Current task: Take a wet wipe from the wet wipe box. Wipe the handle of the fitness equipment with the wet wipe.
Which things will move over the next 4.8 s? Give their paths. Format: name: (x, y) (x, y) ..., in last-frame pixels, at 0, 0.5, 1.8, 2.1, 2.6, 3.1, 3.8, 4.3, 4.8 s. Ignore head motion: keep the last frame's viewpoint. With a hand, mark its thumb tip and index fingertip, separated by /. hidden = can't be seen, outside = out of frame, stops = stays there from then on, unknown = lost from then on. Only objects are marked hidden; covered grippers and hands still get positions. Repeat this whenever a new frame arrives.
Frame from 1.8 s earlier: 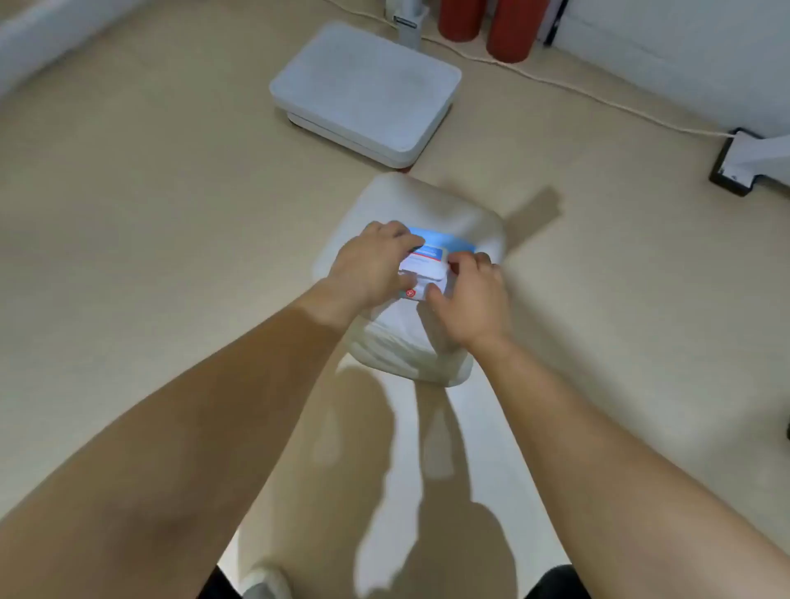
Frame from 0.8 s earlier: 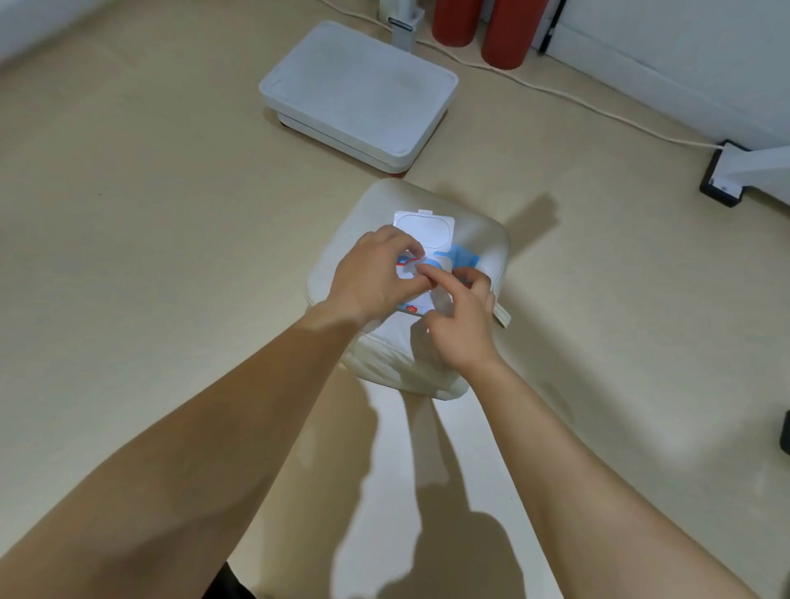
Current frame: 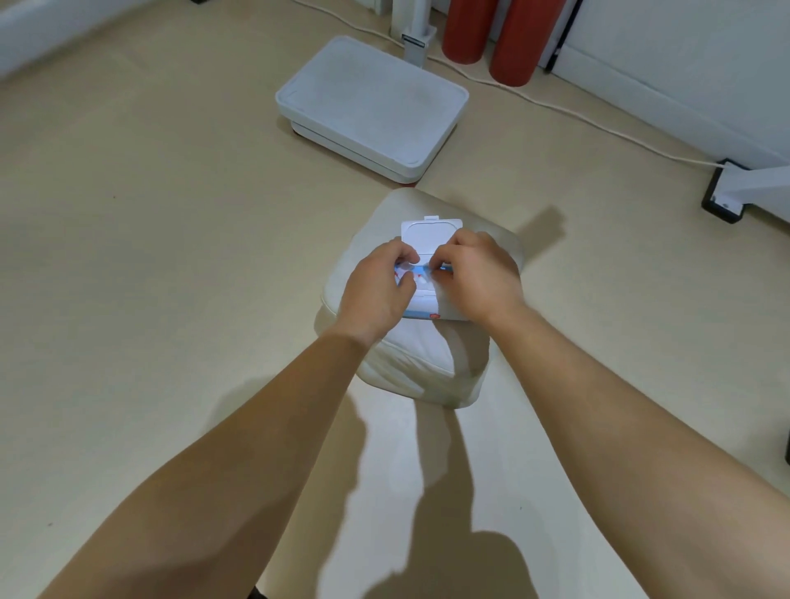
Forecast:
blue wet wipe pack with white flip lid: (422, 285) (427, 285) (442, 281) (437, 277) stops
white wet wipe: hidden (440, 259) (469, 296) (535, 297) hidden hidden hidden hidden hidden
left hand: (405, 273)/(412, 261) (420, 275)/(422, 265) (424, 294)/(439, 290) (513, 286)/(511, 280) unknown
right hand: (440, 263)/(433, 261) (454, 252)/(449, 259) (479, 292)/(467, 297) (545, 247)/(535, 255) unknown

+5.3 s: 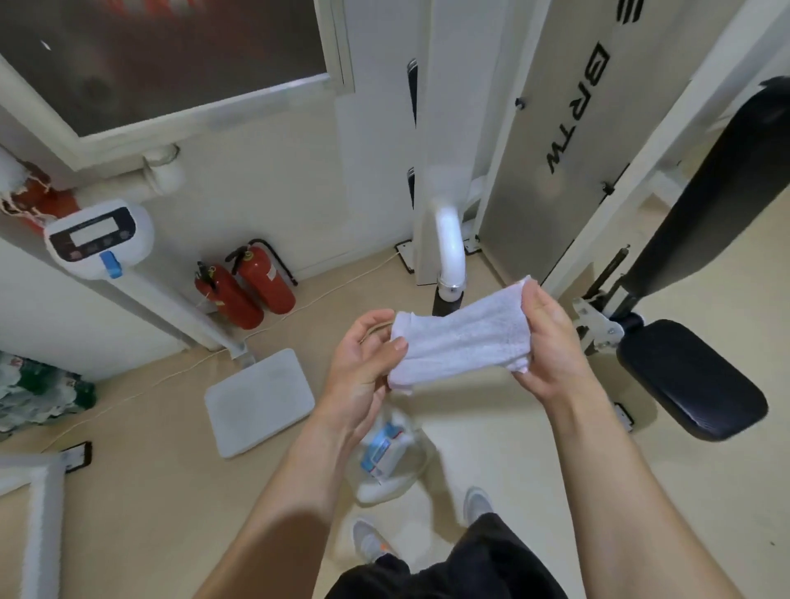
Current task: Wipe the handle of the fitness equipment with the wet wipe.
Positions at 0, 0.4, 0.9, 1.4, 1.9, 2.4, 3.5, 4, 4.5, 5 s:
white wet wipe: (462, 340) (451, 317) (441, 315) (451, 316) (416, 343) (422, 334) (424, 345) (424, 345) (346, 367) (322, 303)
left hand: (407, 345)/(394, 317) (409, 310)/(419, 292) (422, 290)/(409, 280) (415, 276)/(418, 266) (459, 251)/(430, 275) (470, 253)/(442, 272) (466, 261)/(428, 276) (466, 257)/(439, 275) (339, 350)/(342, 324) (312, 273)/(303, 268)
right hand: (521, 278)/(507, 302) (501, 255)/(486, 280) (457, 252)/(455, 269) (450, 330)/(448, 291) (414, 332)/(413, 342) (418, 318)/(425, 330) (419, 338)/(428, 348) (417, 340)/(428, 347) (349, 333)/(328, 340) (336, 292)/(331, 283)

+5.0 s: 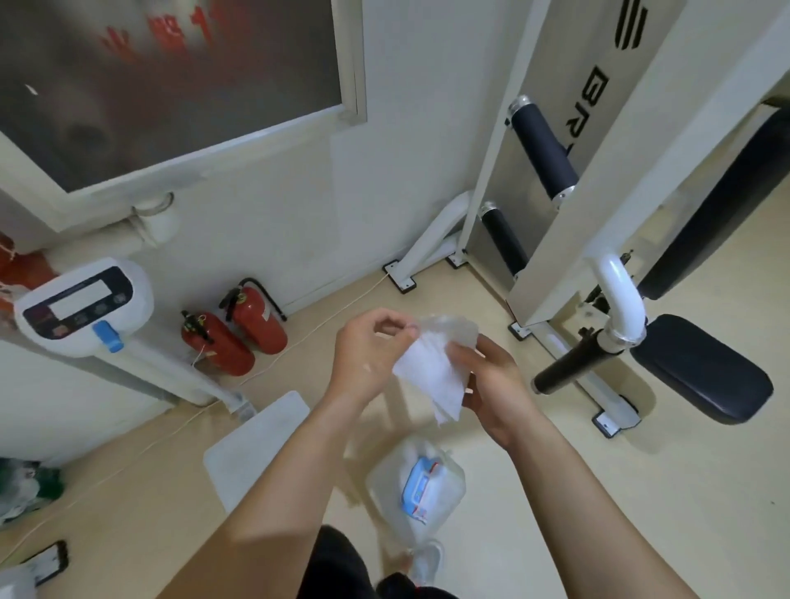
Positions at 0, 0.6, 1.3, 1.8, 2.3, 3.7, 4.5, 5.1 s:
white wet wipe: (436, 364) (413, 259) (500, 256) (499, 250) (503, 251) (508, 251) (490, 255) (493, 259)
left hand: (414, 330)/(413, 328) (445, 228)/(448, 227) (545, 237)/(536, 230) (493, 197)/(509, 249) (495, 200)/(501, 235) (531, 227)/(507, 238) (500, 207)/(484, 231) (507, 210)/(485, 237)
right hand: (450, 349)/(439, 340) (413, 268)/(420, 252) (471, 291)/(471, 284) (532, 273)/(574, 252) (557, 206)/(604, 230) (554, 208)/(609, 239) (539, 204)/(599, 240) (541, 205)/(602, 243)

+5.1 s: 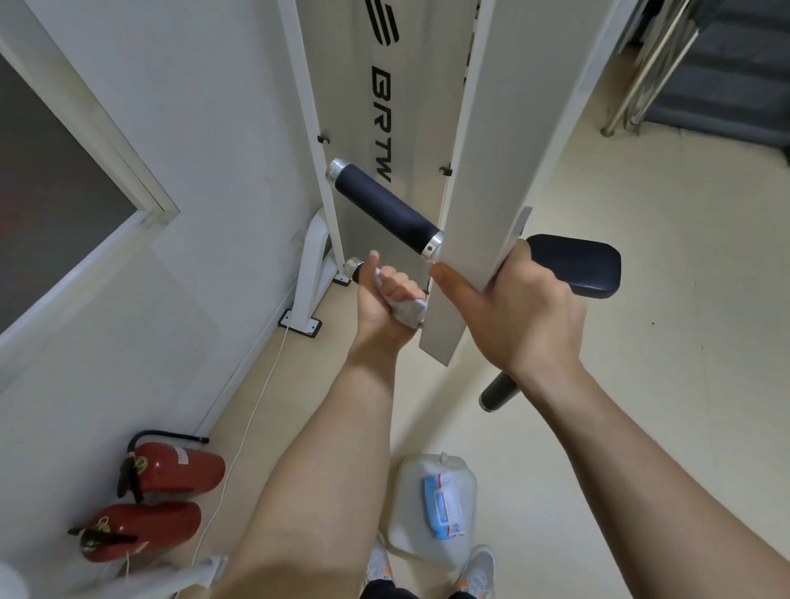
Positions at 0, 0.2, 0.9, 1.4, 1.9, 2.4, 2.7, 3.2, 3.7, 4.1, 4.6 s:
white wet wipe: (405, 306) (393, 289) (389, 273) (396, 278) (396, 282) (387, 283) (415, 301) (405, 295) (410, 293) (409, 291) (412, 297)
left hand: (389, 254)/(385, 291) (375, 241)/(369, 278) (377, 236)/(376, 258) (373, 234)/(376, 266) (387, 241)/(383, 257) (371, 239)/(376, 262) (410, 269)/(393, 281) (397, 259)/(387, 282) (416, 282)/(404, 291) (390, 285)/(387, 279) (386, 258)/(378, 274)
right hand: (438, 263)/(501, 263) (436, 258)/(502, 261) (445, 252)/(507, 252) (446, 250)/(507, 249) (451, 256)/(511, 256) (444, 263)/(510, 265) (453, 266)/(518, 266) (452, 267)/(518, 264) (457, 259)/(516, 259) (453, 256)/(516, 258) (490, 248)/(542, 211)

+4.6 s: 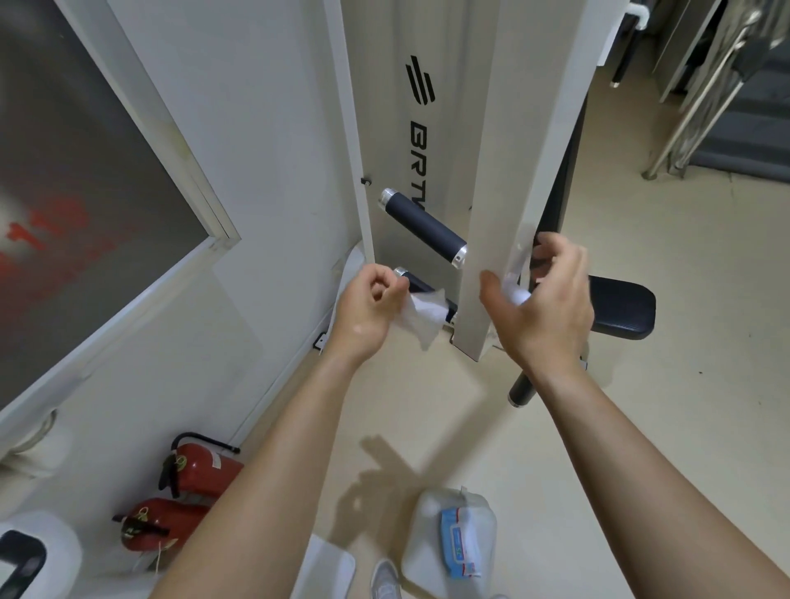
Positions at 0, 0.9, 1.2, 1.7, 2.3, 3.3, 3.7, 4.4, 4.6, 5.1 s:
white wet wipe: (422, 312) (366, 261) (414, 229) (412, 253) (418, 246) (421, 241) (417, 238) (411, 245) (407, 241) (400, 249)
left hand: (404, 279)/(396, 292) (376, 210)/(385, 165) (440, 171)/(462, 139) (446, 191)/(454, 173) (398, 224)/(426, 230) (410, 249)/(411, 236) (424, 240)/(426, 234) (408, 195)/(397, 215) (441, 219)/(425, 243) (415, 216)/(410, 243)
right hand: (489, 274)/(536, 245) (371, 307)/(370, 298) (396, 275)/(398, 257) (385, 311)/(385, 302) (522, 289)/(531, 257) (435, 185)/(417, 246) (517, 221)/(500, 235) (516, 230)/(496, 242) (529, 233)/(512, 246) (527, 246)/(513, 250)

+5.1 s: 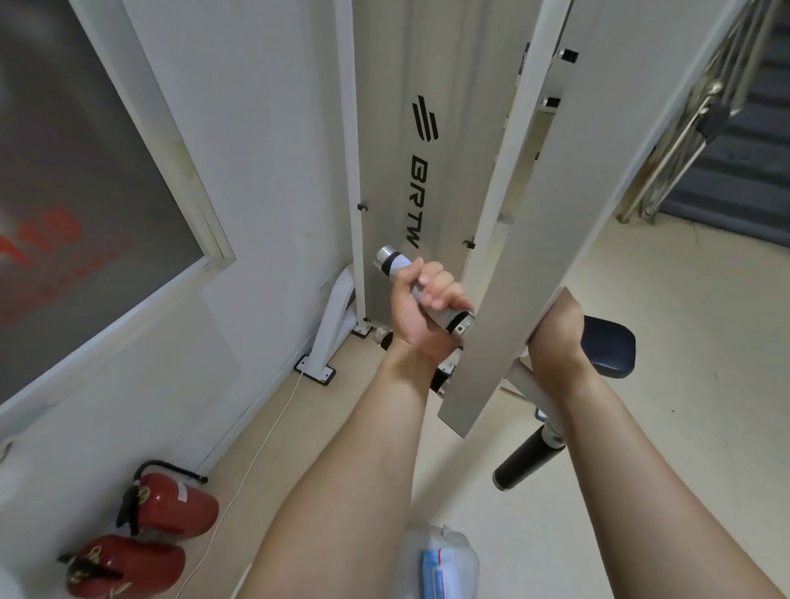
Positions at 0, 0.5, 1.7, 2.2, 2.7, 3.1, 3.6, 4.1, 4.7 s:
white wet wipe: (422, 293) (412, 292) (423, 280) (424, 279) (416, 270) (418, 271) (420, 280) (420, 280) (426, 289)
left hand: (434, 258)/(428, 285) (431, 256)/(410, 278) (387, 267)/(387, 272) (383, 255)/(388, 265) (372, 233)/(402, 255) (457, 269)/(450, 286) (437, 258)/(437, 278) (395, 227)/(414, 244) (438, 280)/(418, 287)
right hand: (541, 294)/(531, 299) (521, 298)/(521, 308) (526, 284)/(516, 294) (524, 278)/(509, 289) (523, 283)/(511, 290) (522, 277)/(508, 288) (521, 281)/(502, 290) (528, 294)/(525, 303) (521, 303)/(520, 307)

